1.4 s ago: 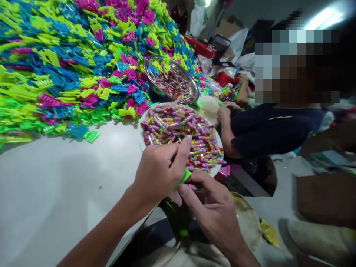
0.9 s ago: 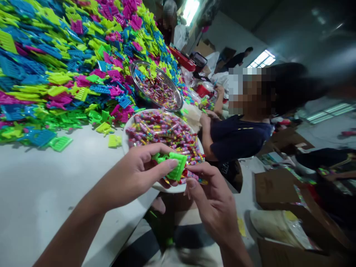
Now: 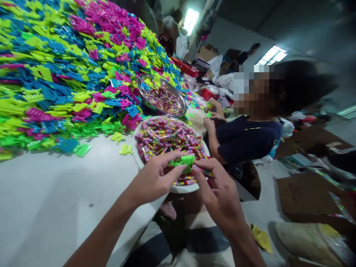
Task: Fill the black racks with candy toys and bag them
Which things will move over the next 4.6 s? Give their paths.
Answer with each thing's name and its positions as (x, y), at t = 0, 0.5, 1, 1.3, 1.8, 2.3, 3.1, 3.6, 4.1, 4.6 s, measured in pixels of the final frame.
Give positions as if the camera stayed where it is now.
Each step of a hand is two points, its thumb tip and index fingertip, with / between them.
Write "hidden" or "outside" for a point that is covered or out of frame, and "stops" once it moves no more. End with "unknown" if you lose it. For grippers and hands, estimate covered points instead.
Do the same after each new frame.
green plastic toy: (184, 162) (180, 157) (187, 158) (186, 159) (150, 183) (124, 200) stops
candy tube with pink label: (201, 171) (202, 168) (188, 176) (178, 181) (166, 188) (139, 197) (138, 202) stops
yellow plastic toy: (126, 150) (126, 150) (126, 150) (126, 150) (126, 150) (126, 150) (111, 132) (155, 152) (170, 159) (170, 156)
candy tube with pink label: hidden hidden hidden hidden hidden hidden hidden (176, 168) (185, 163) (182, 161)
left hand: (188, 167)/(193, 157) (188, 160)/(189, 152) (191, 164)/(193, 150) (190, 164)/(192, 152) (143, 139)/(148, 150) (126, 154)/(119, 153) (114, 136)/(107, 129) (159, 158)/(160, 149) (175, 164)/(177, 154) (175, 162)/(176, 153)
right hand: (194, 168)/(192, 164) (200, 169)/(198, 161) (201, 169)/(200, 163) (197, 166)/(195, 162) (165, 193)/(157, 189) (136, 199)/(132, 196) (161, 183)/(170, 184) (181, 175)/(178, 168) (184, 168)/(182, 159) (186, 174)/(181, 160)

